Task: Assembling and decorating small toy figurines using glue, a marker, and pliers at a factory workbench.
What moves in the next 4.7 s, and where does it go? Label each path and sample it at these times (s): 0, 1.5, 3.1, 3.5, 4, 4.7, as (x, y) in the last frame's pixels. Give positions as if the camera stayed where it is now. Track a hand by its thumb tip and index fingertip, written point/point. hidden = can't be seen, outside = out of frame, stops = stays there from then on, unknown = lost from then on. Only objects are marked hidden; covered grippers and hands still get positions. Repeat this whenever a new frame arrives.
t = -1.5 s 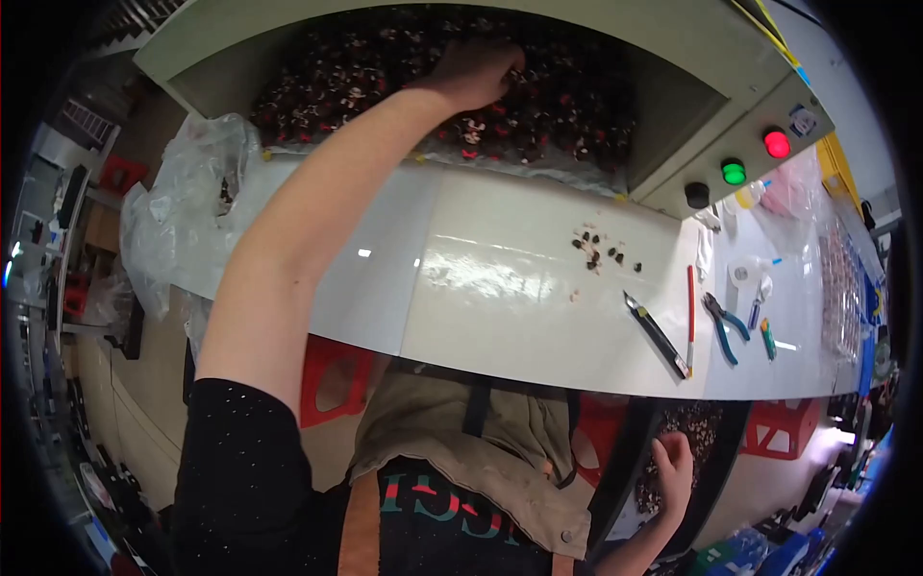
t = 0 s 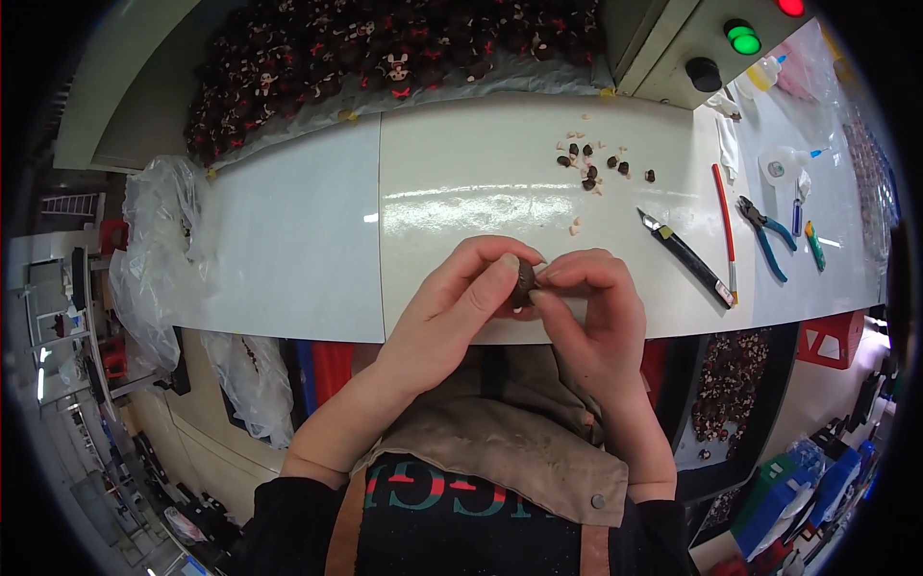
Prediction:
left hand: (503, 261)/(529, 252) (495, 252)/(533, 235) (505, 279)/(529, 253) (496, 261)/(517, 219) (494, 265)/(522, 223) (523, 294)/(545, 247)
right hand: (539, 309)/(557, 280) (519, 306)/(549, 283) (514, 310)/(528, 294) (507, 303)/(548, 245) (504, 308)/(530, 252) (694, 272)/(710, 237)

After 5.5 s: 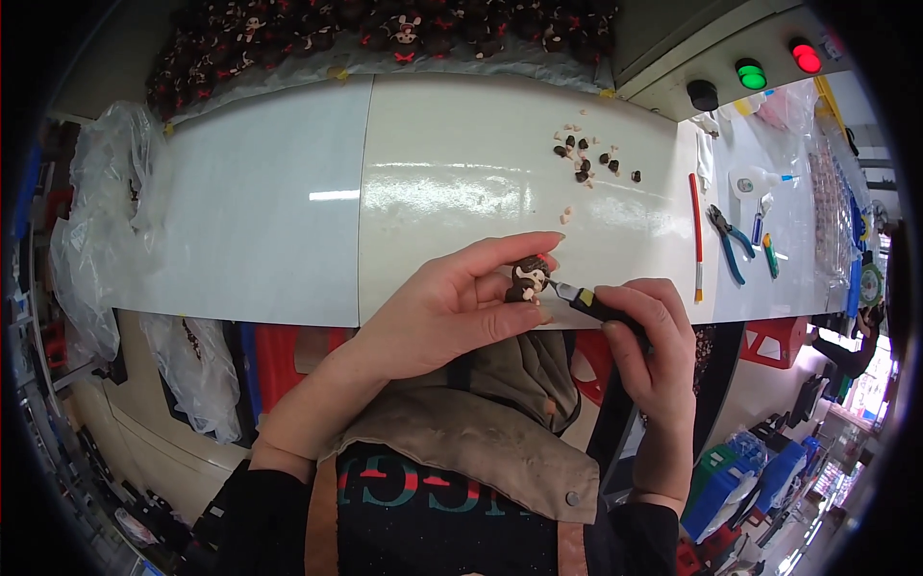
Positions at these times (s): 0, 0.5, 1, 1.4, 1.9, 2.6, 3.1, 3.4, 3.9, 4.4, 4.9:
small brown monkey figurine with red bow: (529, 281) (529, 281) (521, 269) (520, 268) (516, 263) (521, 269) (518, 271) (500, 274) (470, 243) (460, 264) (476, 271)
black and yellow craft knife: (603, 310) (600, 306) (582, 303) (578, 305) (585, 298) (587, 304) (579, 301) (576, 297) (609, 305) (600, 299) (618, 304)
left hand: (530, 314)/(550, 237) (531, 316)/(551, 240) (531, 302)/(540, 235) (533, 300)/(535, 232) (531, 293)/(530, 227) (529, 306)/(533, 222) (525, 310)/(531, 224) (505, 295)/(509, 219) (474, 256)/(468, 195) (458, 276)/(469, 213) (472, 277)/(492, 224)
right hand: (609, 324)/(607, 290) (606, 319)/(604, 287) (588, 318)/(588, 288) (574, 318)/(584, 288) (580, 313)/(593, 284) (595, 316)/(593, 289) (585, 313)/(587, 284) (582, 318)/(586, 291) (574, 318)/(590, 281) (574, 310)/(571, 270) (585, 305)/(577, 264)

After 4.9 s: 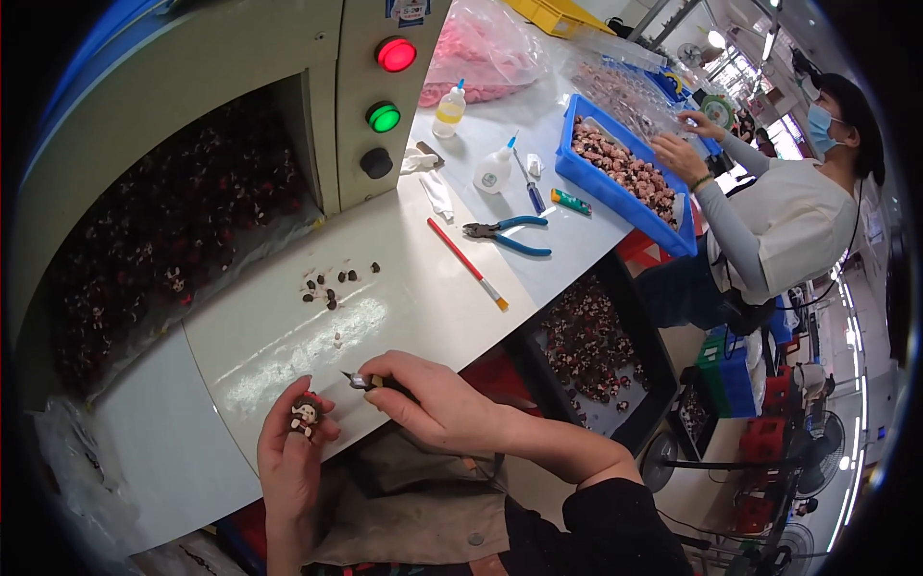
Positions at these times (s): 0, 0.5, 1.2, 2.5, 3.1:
small brown monkey figurine with red bow: (304, 418) (330, 413) stops
black and yellow craft knife: (388, 384) (396, 395) (374, 409) stops
left hand: (299, 424)/(300, 380) (327, 427)/(324, 377) (333, 435)/(325, 378) (346, 438)/(327, 382) (342, 435)/(324, 383)
right hand: (376, 397)/(358, 372) (397, 406)/(361, 381) (373, 413)/(336, 389) (371, 417)/(338, 395) (372, 414)/(338, 397)

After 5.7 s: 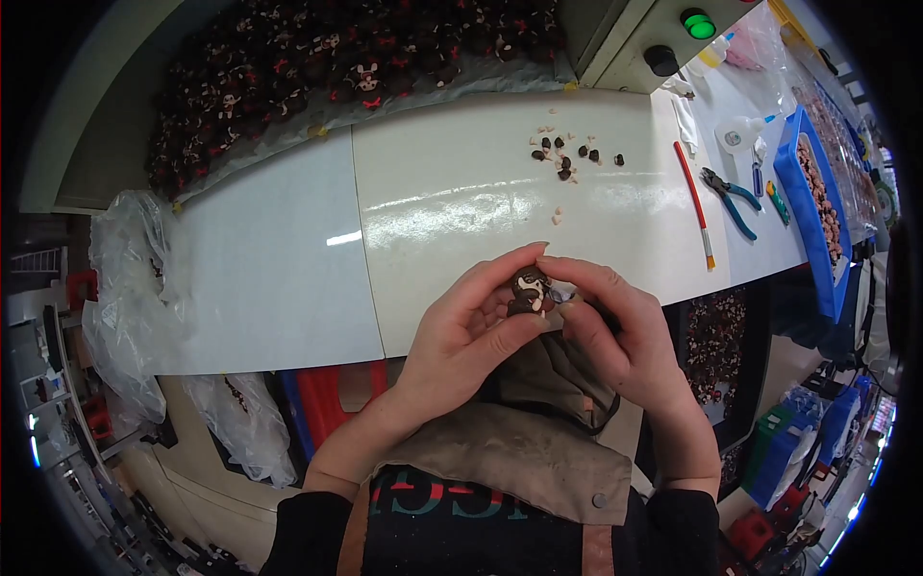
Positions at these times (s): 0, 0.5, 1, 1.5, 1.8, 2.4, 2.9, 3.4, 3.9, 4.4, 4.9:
right hand: (575, 306)/(551, 261) (568, 310)/(543, 270) (573, 303)/(546, 258) (568, 307)/(546, 260) (571, 305)/(545, 259) (577, 308)/(554, 261) (581, 309)/(559, 263) (584, 304)/(561, 265) (596, 301)/(570, 257) (580, 310)/(556, 263) (583, 305)/(556, 268)

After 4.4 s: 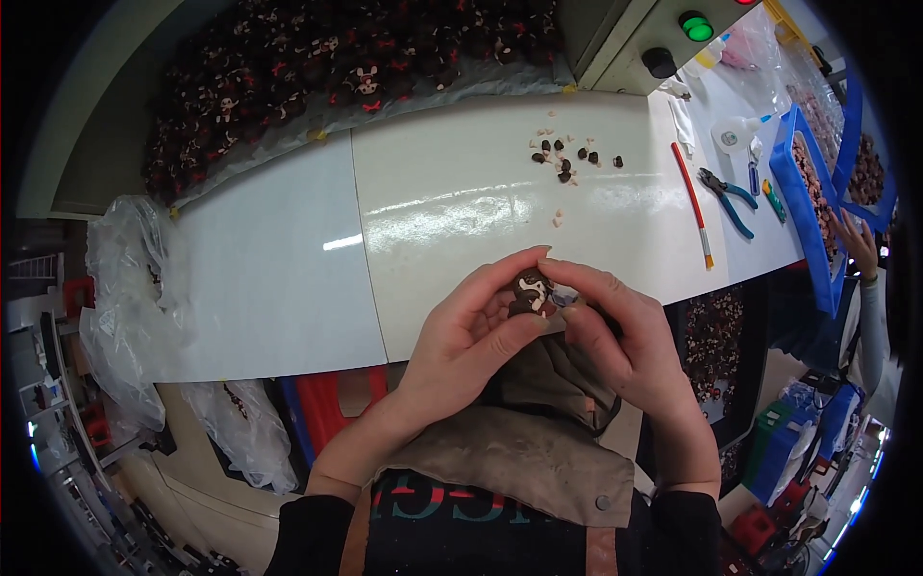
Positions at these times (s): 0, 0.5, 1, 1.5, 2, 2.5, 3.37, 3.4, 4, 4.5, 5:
small brown monkey figurine with red bow: (529, 294) (529, 294) (528, 295) (524, 297) (522, 300) (522, 301) (531, 309) (532, 308) (512, 309) stops
black and yellow craft knife: (590, 305) (586, 312) (590, 303) (585, 308) (583, 311) (578, 319) (594, 316) (594, 316) (575, 315) (578, 308) (570, 313)
left hand: (534, 317)/(535, 250) (535, 320)/(537, 252) (531, 319)/(534, 254) (529, 324)/(529, 250) (527, 328)/(527, 255) (529, 329)/(529, 258) (539, 330)/(546, 265) (538, 330)/(545, 266) (516, 331)/(530, 272) stops
right hand: (575, 312)/(551, 265) (578, 307)/(550, 269) (582, 305)/(555, 261) (569, 316)/(545, 268) (565, 317)/(542, 272) (570, 316)/(544, 279) (574, 321)/(567, 305) (573, 322)/(567, 306) (556, 322)/(554, 310) (556, 317)/(556, 303) (549, 321)/(560, 310)

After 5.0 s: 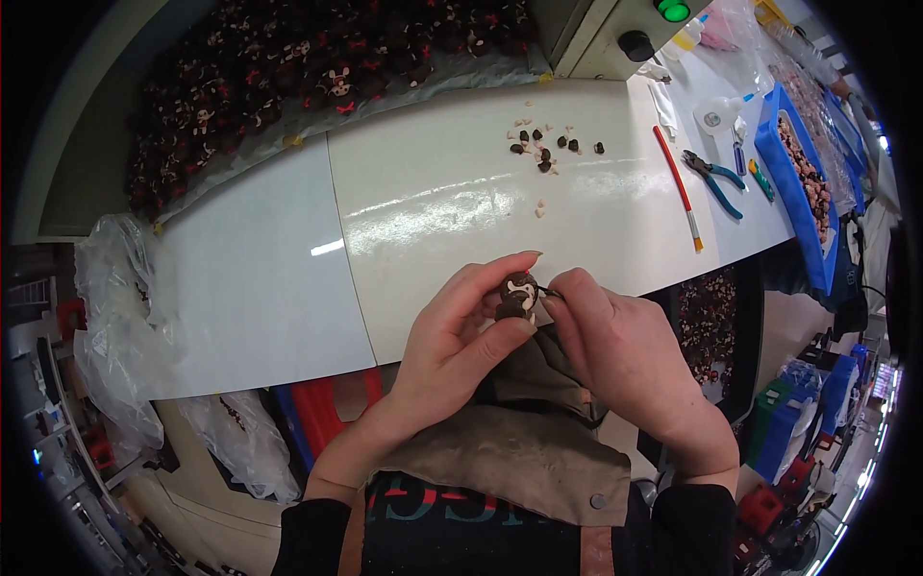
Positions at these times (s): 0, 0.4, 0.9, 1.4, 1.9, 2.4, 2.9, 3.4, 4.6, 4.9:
small brown monkey figurine with red bow: (518, 297) (506, 306) (513, 316) (531, 307) (528, 312) (520, 309) (516, 304) hidden (521, 301) (526, 301)
black and yellow craft knife: (577, 302) (564, 311) (571, 317) (587, 306) (582, 311) (602, 303) (574, 319) (577, 317) (583, 317) (586, 316)
left hand: (526, 325)/(530, 261) (514, 334)/(519, 268) (519, 339)/(528, 281) (536, 332)/(546, 275) (532, 336)/(541, 278) (527, 339)/(535, 273) (522, 335)/(526, 261) unknown
right hand: (557, 312)/(567, 299) (547, 321)/(563, 314) (554, 330)/(565, 319) (573, 314)/(571, 327) (567, 310)/(574, 351) (600, 300)/(570, 278) (559, 325)/(541, 277) (562, 321)/(542, 277) (569, 318)/(544, 273) (570, 319)/(547, 275)

